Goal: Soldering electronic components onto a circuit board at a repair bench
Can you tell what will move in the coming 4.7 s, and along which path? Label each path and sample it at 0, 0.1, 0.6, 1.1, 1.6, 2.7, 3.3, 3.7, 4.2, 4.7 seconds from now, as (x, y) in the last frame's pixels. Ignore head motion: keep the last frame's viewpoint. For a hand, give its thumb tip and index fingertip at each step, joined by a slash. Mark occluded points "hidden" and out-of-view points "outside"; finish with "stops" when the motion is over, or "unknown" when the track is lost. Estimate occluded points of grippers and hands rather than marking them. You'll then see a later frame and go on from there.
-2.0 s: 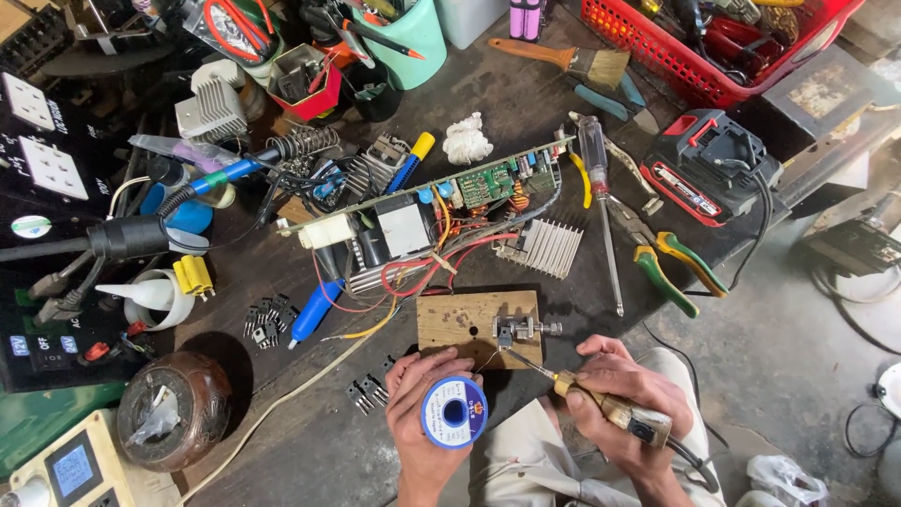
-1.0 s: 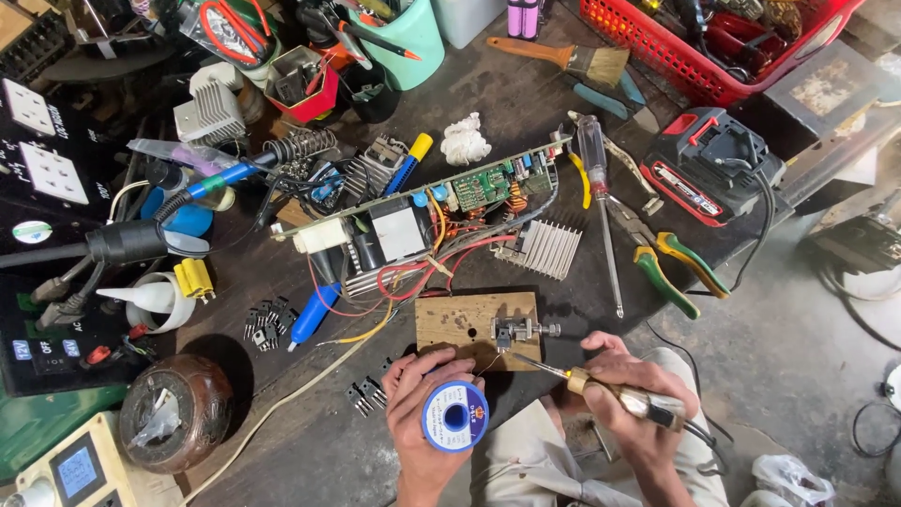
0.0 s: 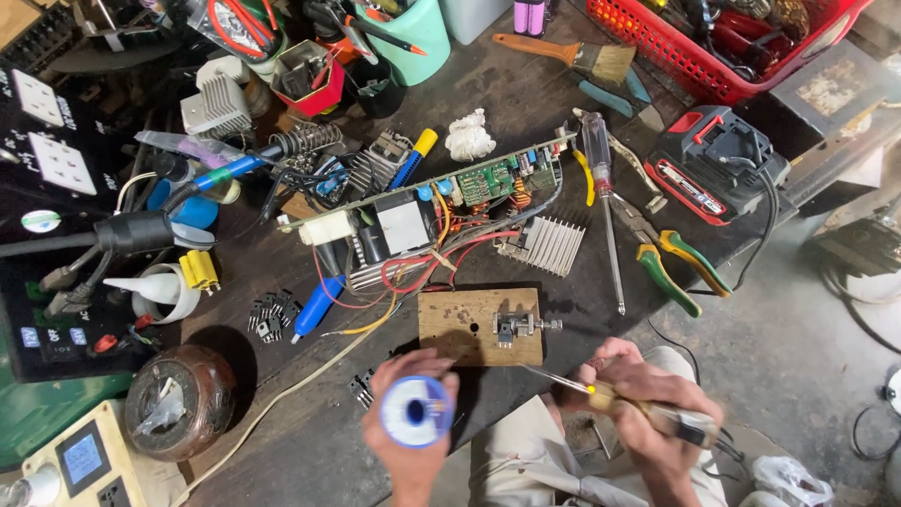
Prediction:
blue solder wire spool: (417, 411) (367, 428) (298, 491) stops
wooden-handled soldering iron: (626, 404) (635, 408) (648, 440) (651, 442) (744, 451) (509, 472) (512, 470) outside (862, 488) (727, 480)
green and yellow long-nose pliers: (662, 249) (662, 249) (662, 249) (662, 249) (662, 249) (662, 249) (662, 249) (662, 249) (658, 251) outside
left hand: (443, 384)/(439, 375) (385, 406)/(388, 393) (340, 479)/(298, 444) (441, 484)/(438, 478) (471, 443)/(464, 422) (436, 470)/(461, 444) (439, 475)/(440, 437) (692, 382)/(684, 338) (716, 306)/(705, 282) outside/(576, 504)
right hand: (615, 408)/(620, 391) (643, 426)/(642, 400) (655, 447)/(652, 431) (670, 457)/(659, 437) (774, 481)/(760, 451) (497, 476)/(498, 479) (494, 468)/(499, 466) outside/(813, 500) outside (709, 479)/(669, 447)

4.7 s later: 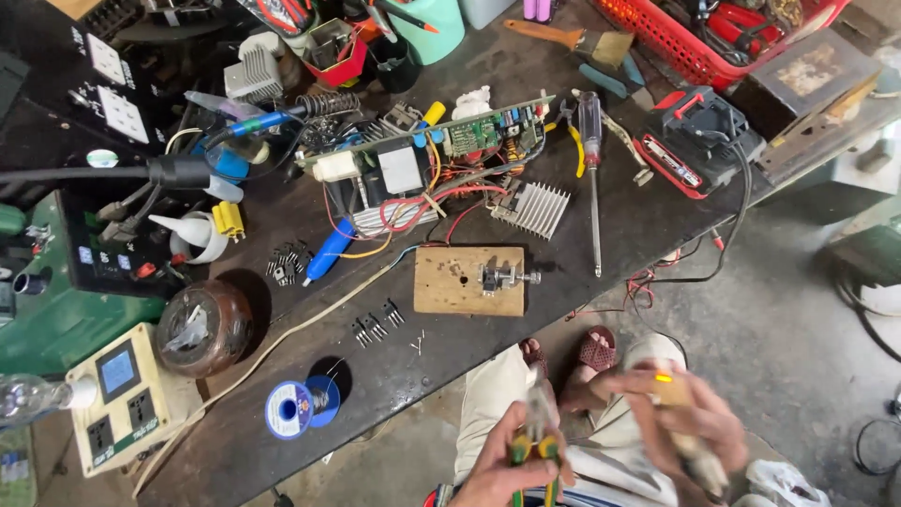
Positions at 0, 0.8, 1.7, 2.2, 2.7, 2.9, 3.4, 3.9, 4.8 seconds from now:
wooden-handled soldering iron: (676, 411) (567, 431) (568, 449) (569, 447) (582, 404) stops
green and yellow long-nose pliers: (535, 442) (476, 465) (482, 475) (483, 477) (501, 475) (505, 473) (494, 473) (494, 480) (494, 481)
left hand: (556, 464)/(541, 432) (481, 489)/(479, 465) (501, 490)/(479, 484) (499, 493)/(471, 489) (512, 485)/(512, 455) (518, 481)/(518, 453) (506, 476)/(514, 428) (507, 488)/(514, 438) (504, 485)/(512, 450)
right hand: (659, 409)/(629, 385) (578, 452)/(559, 446) (570, 463)/(569, 465) (572, 462)/(569, 464) (545, 423)/(586, 410) (550, 420)/(594, 412) (557, 416)/(583, 404) (562, 425)/(585, 404) (559, 426)/(583, 402)

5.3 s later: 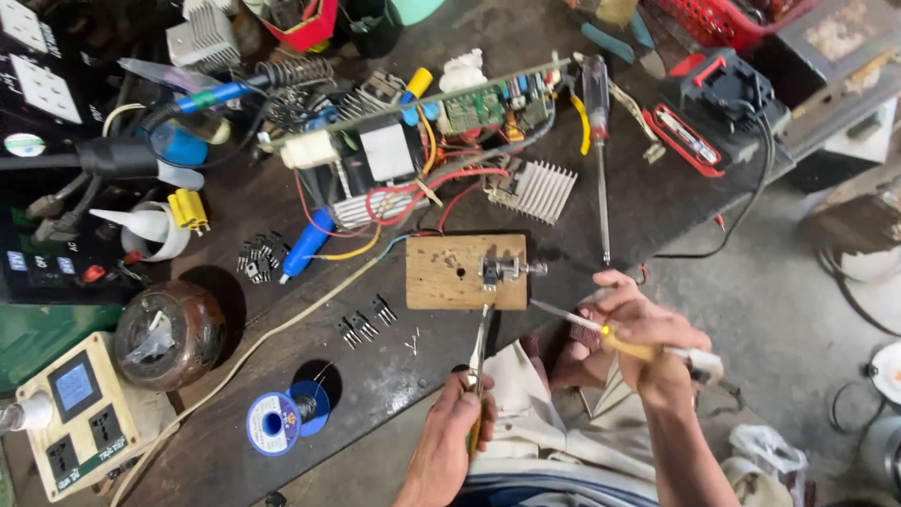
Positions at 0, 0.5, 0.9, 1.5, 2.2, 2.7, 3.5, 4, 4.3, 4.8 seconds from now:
wooden-handled soldering iron: (633, 344) (596, 298) (576, 295) (570, 294) (572, 293) (567, 295) (570, 295) (562, 298) stops
left hand: (473, 388)/(493, 395) (479, 377)/(487, 383) (491, 389)/(497, 379) (491, 374)/(501, 379) (487, 384)/(499, 381) (480, 398)/(483, 373) (485, 388)/(497, 378) stops
right hand: (664, 360)/(621, 342) (583, 296)/(587, 289) (562, 296)/(575, 296) (551, 296)/(564, 291) (555, 296)/(565, 288) (549, 296)/(563, 292) (552, 296)/(565, 292) (541, 297)/(554, 291) stops

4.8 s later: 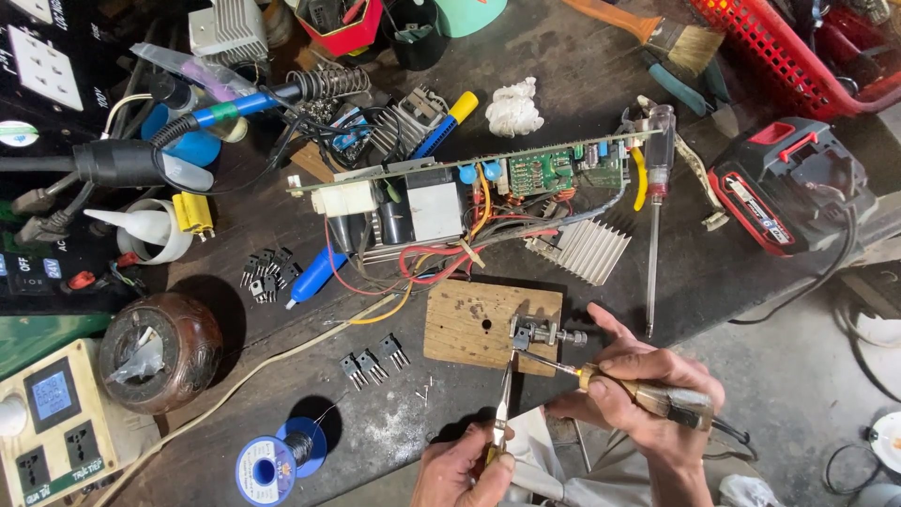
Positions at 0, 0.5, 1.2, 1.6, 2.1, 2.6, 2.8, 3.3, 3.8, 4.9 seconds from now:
blue solder wire spool: (277, 462) (277, 462) (277, 462) (277, 462) (278, 465) (409, 465) (454, 414) (459, 401) (471, 403) (461, 398)
green and yellow long-nose pliers: (498, 442) (500, 440) (404, 458) (365, 439) (361, 448) stops
left hand: (506, 455)/(515, 444) (510, 457)/(516, 437) (429, 474)/(399, 439) (387, 456)/(353, 432) (317, 468)/(258, 436) (405, 436)/(414, 418) (479, 404)/(461, 384) (498, 385)/(474, 377) (482, 389)/(480, 368) (496, 374)/(488, 365)

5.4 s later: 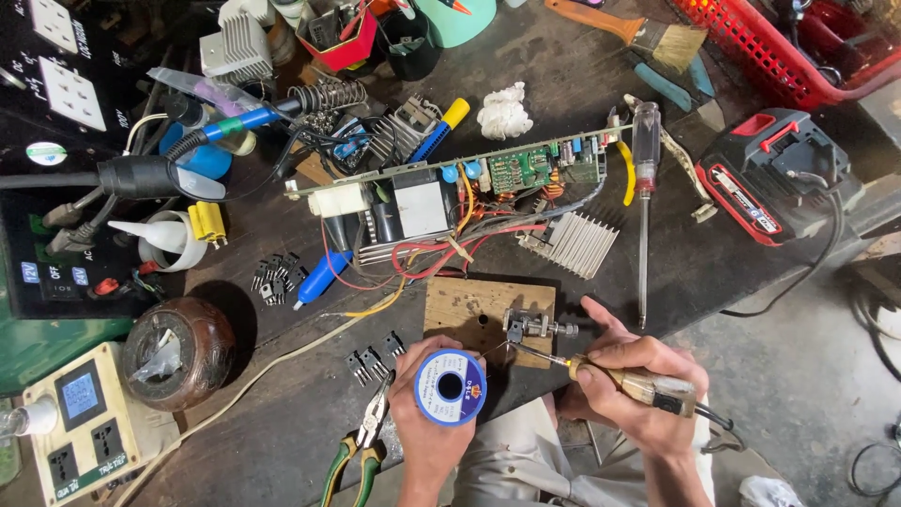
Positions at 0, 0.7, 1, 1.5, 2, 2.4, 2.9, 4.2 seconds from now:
blue solder wire spool: (450, 387) (451, 378) (455, 374) (460, 367) (264, 415) (237, 431) stops
green and yellow long-nose pliers: (362, 444) (362, 444) (362, 444) (362, 444) (362, 444) (362, 444) (375, 479) (476, 442)
left hand: (488, 368)/(479, 361) (484, 367)/(474, 361) (475, 370)/(465, 362) (473, 370)/(465, 363) (293, 415)/(274, 393) (268, 473)/(248, 466) outside/(363, 468) (485, 463)/(481, 449)

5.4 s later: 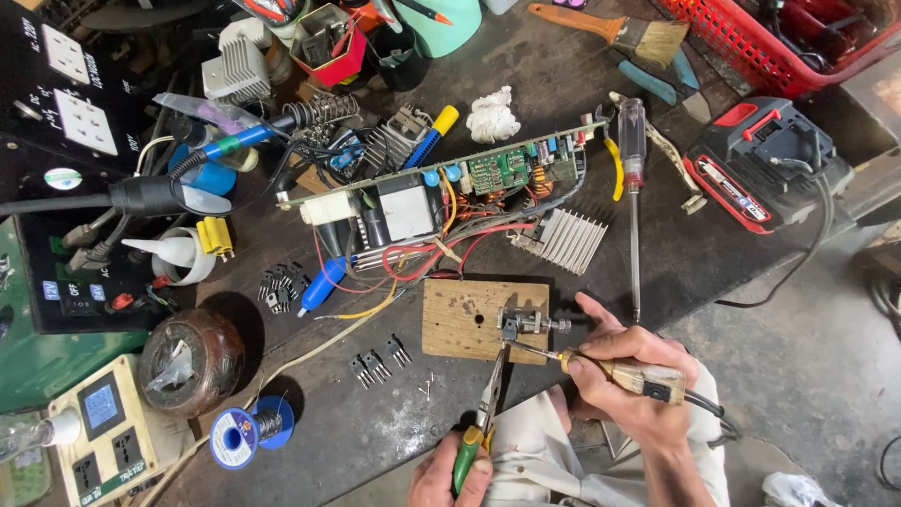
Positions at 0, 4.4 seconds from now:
wooden-handled soldering iron: (598, 369) (685, 325)
right hand: (575, 356)/(588, 359) (699, 326)/(696, 320)

